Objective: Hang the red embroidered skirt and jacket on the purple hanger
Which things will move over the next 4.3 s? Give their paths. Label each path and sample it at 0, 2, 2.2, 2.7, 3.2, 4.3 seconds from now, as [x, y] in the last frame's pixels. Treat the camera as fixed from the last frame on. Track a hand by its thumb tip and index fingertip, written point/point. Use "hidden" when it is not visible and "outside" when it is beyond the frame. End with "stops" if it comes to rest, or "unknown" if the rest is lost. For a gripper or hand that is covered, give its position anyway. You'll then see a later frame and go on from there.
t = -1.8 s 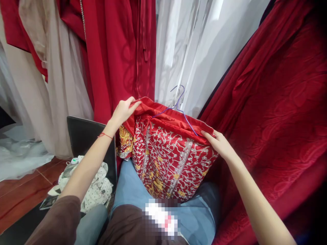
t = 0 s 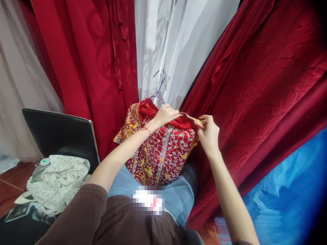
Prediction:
red and gold embroidered jacket: [156, 129] [156, 131] [151, 134] [151, 133] [150, 131] [149, 134]
left hand: [181, 114]/[174, 117] [135, 97]/[133, 102] [153, 96]/[148, 104] [145, 130]/[143, 130] [161, 118]/[157, 126] [144, 168]/[143, 170]
right hand: [200, 127]/[198, 119] [184, 101]/[180, 109] [155, 107]/[154, 112] [155, 133]/[158, 133] [165, 110]/[163, 118] [158, 161]/[160, 163]

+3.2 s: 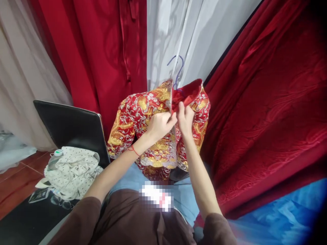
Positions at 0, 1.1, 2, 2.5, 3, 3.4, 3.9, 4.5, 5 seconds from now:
left hand: [174, 112]/[169, 121] [153, 163]/[151, 164] [147, 159]/[147, 159] [149, 165]/[148, 167] [156, 166]/[158, 168] [157, 167]/[151, 175] [156, 172]/[149, 180] [159, 170]/[152, 184] [161, 170]/[156, 179]
right hand: [179, 103]/[176, 112] [167, 157]/[168, 158] [159, 159]/[160, 159] [154, 174]/[155, 170] [158, 175]/[161, 170] [160, 175]/[162, 169] [162, 175]/[165, 167] [163, 174]/[167, 165] [163, 169]/[166, 166]

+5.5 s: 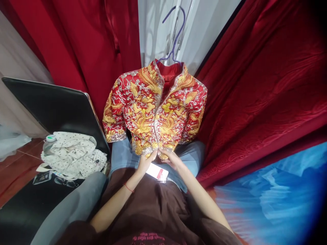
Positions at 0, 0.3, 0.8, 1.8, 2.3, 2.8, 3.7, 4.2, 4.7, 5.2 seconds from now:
left hand: [157, 151]/[155, 150] [156, 151]/[153, 145] [156, 150]/[153, 146] [156, 150]/[152, 146] [148, 146]/[146, 142] [152, 150]/[149, 142] [142, 146]/[140, 145] [151, 126]/[152, 126] [156, 124]/[157, 124] [138, 95]/[134, 88]
right hand: [159, 151]/[160, 157] [173, 160]/[173, 165] [159, 152]/[159, 150] [158, 147]/[158, 149] [151, 142]/[151, 144] [156, 141]/[156, 144] [156, 119]/[154, 119] [152, 126]/[152, 126] [165, 92]/[160, 89] [174, 97]/[171, 88]

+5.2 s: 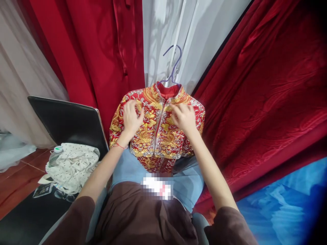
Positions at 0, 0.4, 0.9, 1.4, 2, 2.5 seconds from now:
red and gold embroidered jacket: [159, 124] [161, 122] [158, 123] [160, 125] [163, 130] [160, 126]
left hand: [142, 109]/[138, 104] [124, 97]/[124, 98] [124, 104]/[123, 105] [122, 126]/[117, 126] [123, 123]/[119, 122] [119, 127]/[114, 117]
right hand: [174, 111]/[171, 103] [193, 103]/[194, 102] [191, 109]/[196, 109] [198, 137]/[201, 136] [213, 143]/[226, 130] [203, 144]/[206, 138]

